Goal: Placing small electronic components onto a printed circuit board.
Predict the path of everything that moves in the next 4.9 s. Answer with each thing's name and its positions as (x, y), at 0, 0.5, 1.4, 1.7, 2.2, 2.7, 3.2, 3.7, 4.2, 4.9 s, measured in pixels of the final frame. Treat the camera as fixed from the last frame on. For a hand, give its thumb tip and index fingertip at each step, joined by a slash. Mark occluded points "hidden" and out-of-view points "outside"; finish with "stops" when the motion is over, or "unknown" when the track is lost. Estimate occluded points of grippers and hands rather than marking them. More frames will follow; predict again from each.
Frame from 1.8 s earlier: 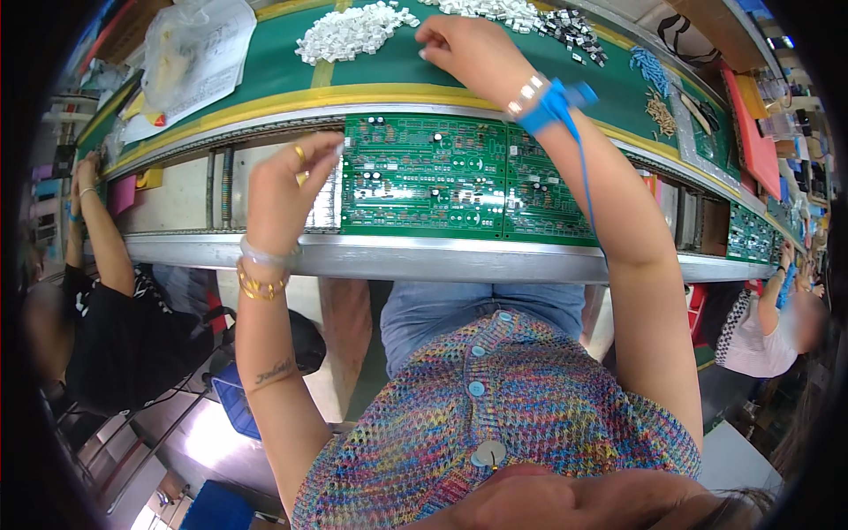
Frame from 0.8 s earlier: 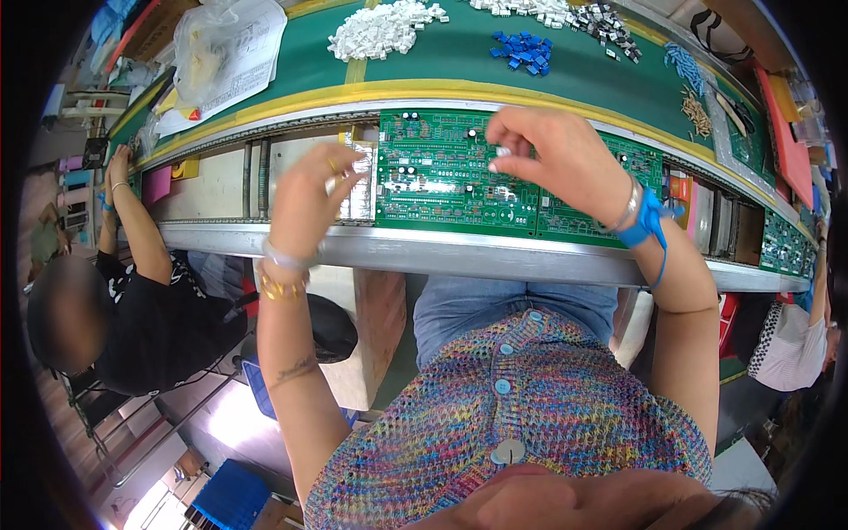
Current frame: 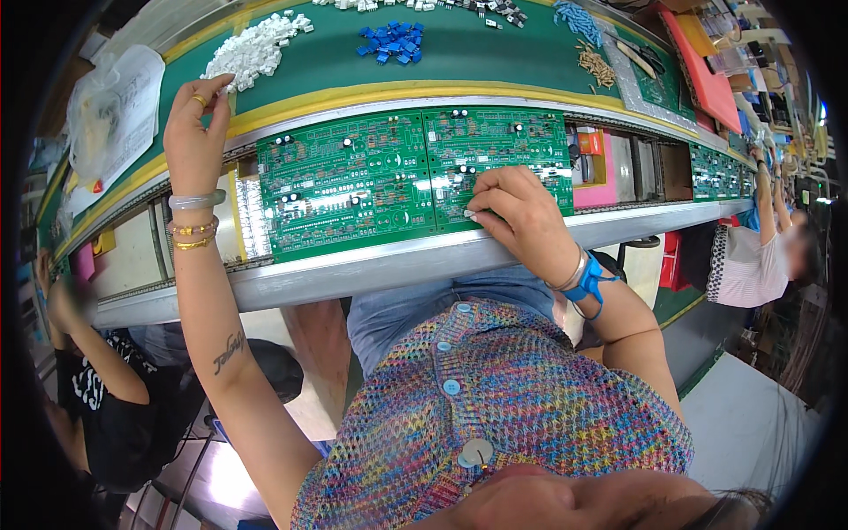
small white connector: (231, 87) (247, 100) (296, 240) (300, 244) (303, 243) hidden hidden hidden hidden hidden
small white connector: hidden hidden (288, 74) (323, 94) (461, 187) (492, 209) (486, 215) (494, 214) stops
small white connector: hidden hidden hidden hidden (255, 94) (242, 93) (294, 198) (316, 241) (318, 240) hidden
left hand: (230, 92)/(230, 80) (246, 106)/(241, 99) (299, 250)/(297, 240) (298, 251)/(296, 241) (258, 104)/(247, 103) (244, 101)/(238, 97) (291, 224)/(293, 207) (310, 249)/(309, 237) (280, 245)/(278, 232) (317, 83)/(308, 75)
right hand: (483, 217)/(480, 206) (482, 214)/(475, 200) (289, 77)/(296, 71) (324, 105)/(325, 91) (476, 190)/(467, 179) (505, 218)/(503, 207) (502, 232)/(495, 220) (451, 289)/(446, 280) (476, 271)/(471, 260) (421, 17)/(427, 13)

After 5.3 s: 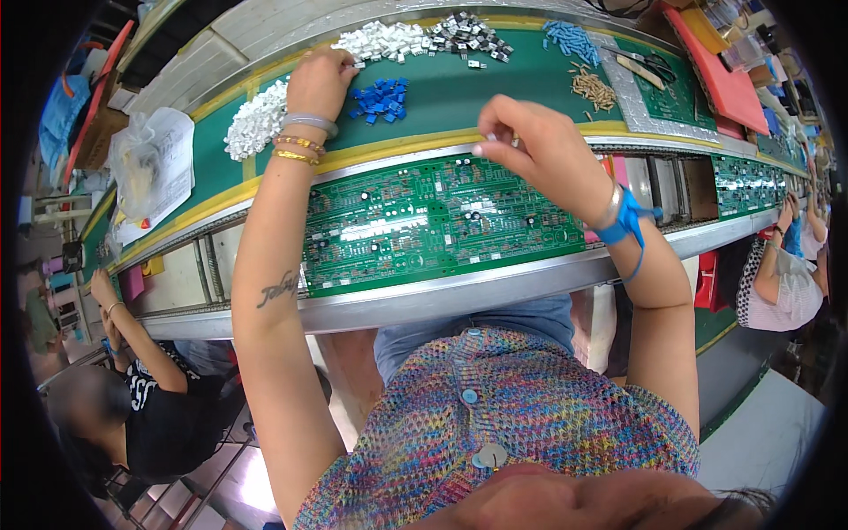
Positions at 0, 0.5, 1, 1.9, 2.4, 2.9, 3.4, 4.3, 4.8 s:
white rectangular connector: (488, 138) (529, 187) (528, 183) (516, 200) (516, 199) (516, 199) (516, 199) hidden hidden
white rectangular connector: (358, 64) (416, 176) (452, 207) (459, 208) (459, 208) hidden hidden hidden hidden
white rectangular connector: hidden hidden hidden hidden hidden (363, 65) (415, 177) (463, 255) (468, 258)
white rectangular connector: hidden hidden hidden hidden hidden hidden (401, 49) (533, 232) (519, 250)
left hand: (357, 71)/(351, 64) (407, 189)/(408, 177) (442, 215)/(445, 207) (446, 216)/(449, 209) (440, 216)/(445, 204) (362, 72)/(357, 67) (407, 183)/(406, 172) (455, 268)/(463, 258) (425, 267)/(426, 255)
right hand: (480, 147)/(491, 131) (533, 195)/(537, 183) (532, 192)/(532, 178) (522, 208)/(525, 200) (534, 192)/(534, 184) (413, 65)/(410, 56) (405, 54)/(411, 51) (545, 236)/(542, 225) (533, 260)/(529, 251)

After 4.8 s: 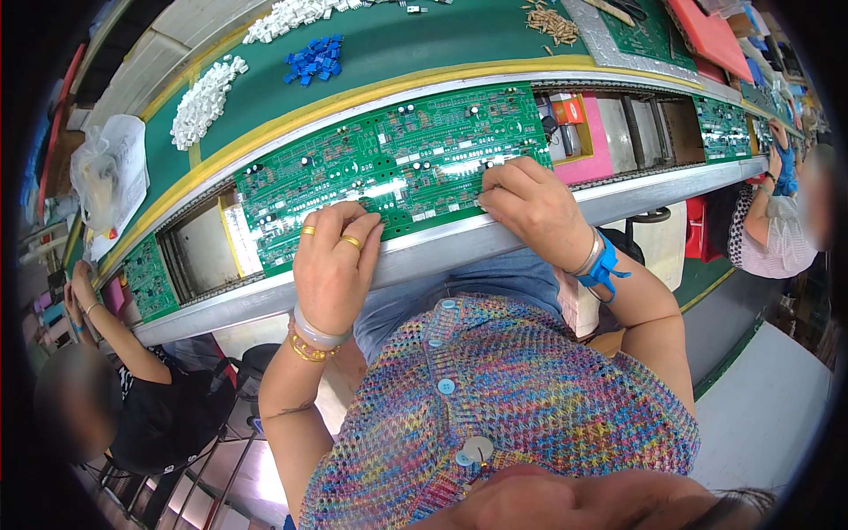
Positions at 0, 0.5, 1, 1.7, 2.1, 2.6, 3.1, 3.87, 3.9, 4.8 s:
white rectangular connector: hidden hidden (302, 15) (258, 215) (266, 211) stops
white rectangular connector: hidden hidden (330, 14) (360, 130) (367, 169) (313, 188) stops
white rectangular connector: hidden hidden hidden hidden hidden hidden hidden (289, 30) (289, 29) (275, 273)
white rectangular connector: hidden hidden hidden hidden hidden hidden hidden (317, 16) (317, 16) (354, 245)
left hand: (377, 230)/(374, 216) (282, 58)/(280, 50) (306, 26)/(305, 18) (259, 221)/(256, 211) (264, 221)/(261, 208) (237, 221)/(230, 206) (237, 189)/(232, 177) (290, 33)/(281, 30) (289, 34)/(281, 31) (278, 284)/(273, 272)
right hand: (497, 211)/(491, 201) (368, 35)/(366, 24) (335, 23)/(340, 16) (371, 126)/(370, 116) (380, 169)/(371, 158) (327, 192)/(322, 183) (340, 103)/(329, 89) (327, 19)/(328, 14) (326, 19)/(328, 13) (367, 249)/(352, 237)

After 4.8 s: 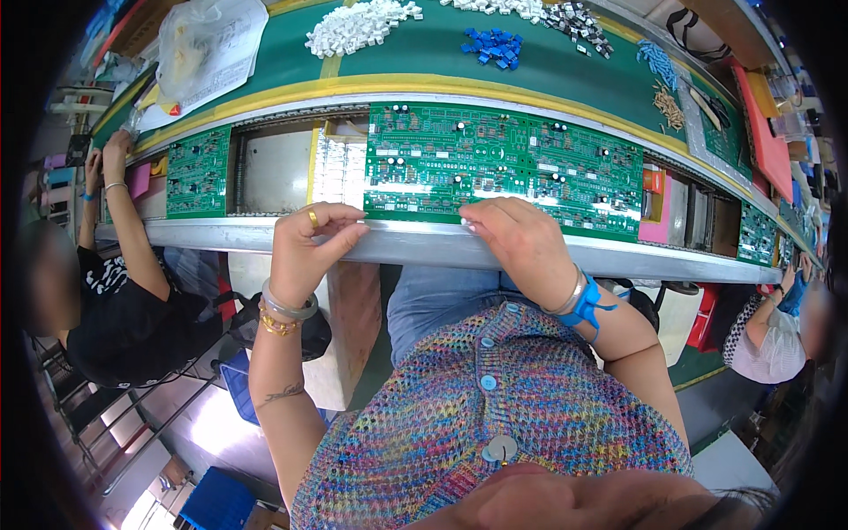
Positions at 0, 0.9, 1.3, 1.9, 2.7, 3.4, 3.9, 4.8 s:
white rectangular connector: (362, 220) (378, 206) (381, 207) (382, 208) hidden hidden hidden hidden
white rectangular connector: (466, 223) (438, 209) (464, 215) (442, 212) hidden hidden hidden hidden
small blue component: hidden hidden hidden hidden (510, 66) (558, 144) (537, 149) (538, 151)
small blue component: hidden hidden hidden hidden hidden (457, 69) (411, 93) (381, 124)
left hand: (362, 232)/(360, 218) (373, 217)/(376, 206) (370, 217)/(374, 204) (355, 212)/(354, 201) (405, 132)/(397, 123) (458, 81)/(456, 68) (412, 99)/(413, 82) (375, 130)/(377, 117)
right hand: (475, 231)/(469, 215) (464, 224)/(444, 213) (471, 228)/(462, 211) (457, 223)/(449, 212) (510, 73)/(524, 67) (556, 152)/(556, 140) (542, 157)/(543, 148) (521, 74)/(529, 71)

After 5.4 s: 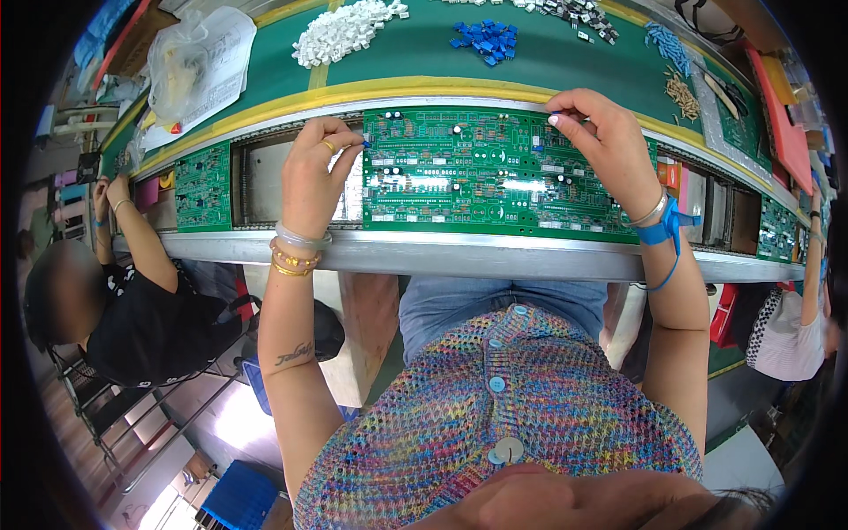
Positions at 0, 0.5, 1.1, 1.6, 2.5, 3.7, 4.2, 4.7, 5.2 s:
small blue component: (550, 114) (548, 116) (549, 117) (547, 130) (539, 206) stops
small blue component: hidden hidden hidden hidden (388, 139) (367, 197) (365, 199) (359, 182) hidden
left hand: (357, 151)/(358, 139) (357, 152)/(357, 142) (356, 152)/(358, 140) (440, 56)/(435, 43) (386, 146)/(393, 132) (358, 204)/(358, 197) (357, 205)/(357, 199) (323, 217)/(340, 202) (468, 106)/(469, 87)
right hand: (558, 120)/(555, 109) (553, 123)/(556, 116) (552, 124)/(554, 114) (556, 139)/(557, 126) (548, 208)/(550, 199) (520, 293)/(524, 286) (518, 294)/(522, 286) (515, 291)/(520, 284) (677, 124)/(679, 111)

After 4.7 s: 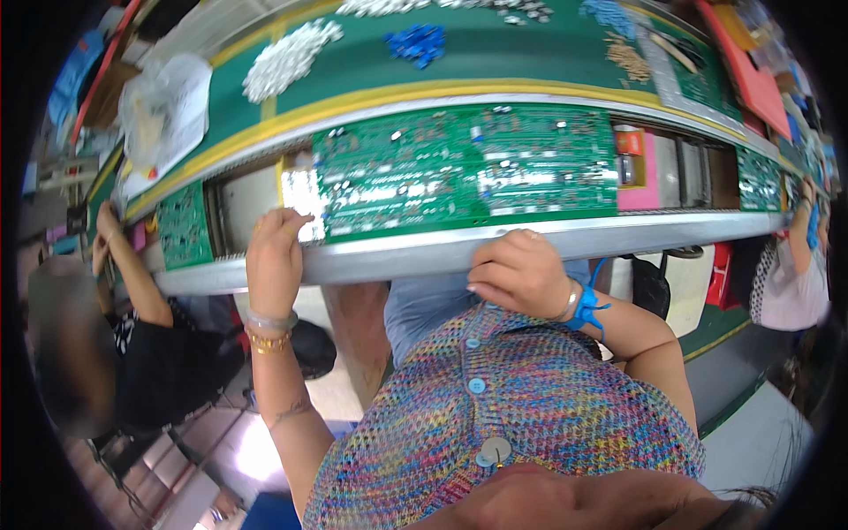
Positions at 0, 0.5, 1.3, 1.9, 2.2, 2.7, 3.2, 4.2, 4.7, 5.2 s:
tan resistor: hidden (627, 78) (611, 112) (593, 137) (591, 139) (581, 141) (577, 138) hidden hidden hidden
small black component: hidden hidden (530, 54) (508, 86) (511, 90) (514, 94) (517, 97) (579, 134) stops
tan resistor: hidden hidden hidden hidden hidden hidden hidden (621, 66) (625, 66) (618, 175)
left hand: (293, 237)/(307, 221) (406, 112)/(404, 93) (511, 59)/(513, 51) (498, 93)/(502, 81) (504, 98)/(507, 83) (504, 100)/(510, 88) (506, 104)/(512, 92) (563, 129)/(561, 125) (561, 129)/(558, 123) (522, 16)/(521, 10)
right hand: (482, 283)/(485, 276) (629, 90)/(630, 77) (619, 118)/(616, 107) (600, 143)/(602, 136) (597, 146)/(598, 136) (593, 149)/(588, 141) (591, 143)/(586, 136) (630, 77)/(627, 68) (630, 75)/(630, 65) (623, 180)/(627, 170)

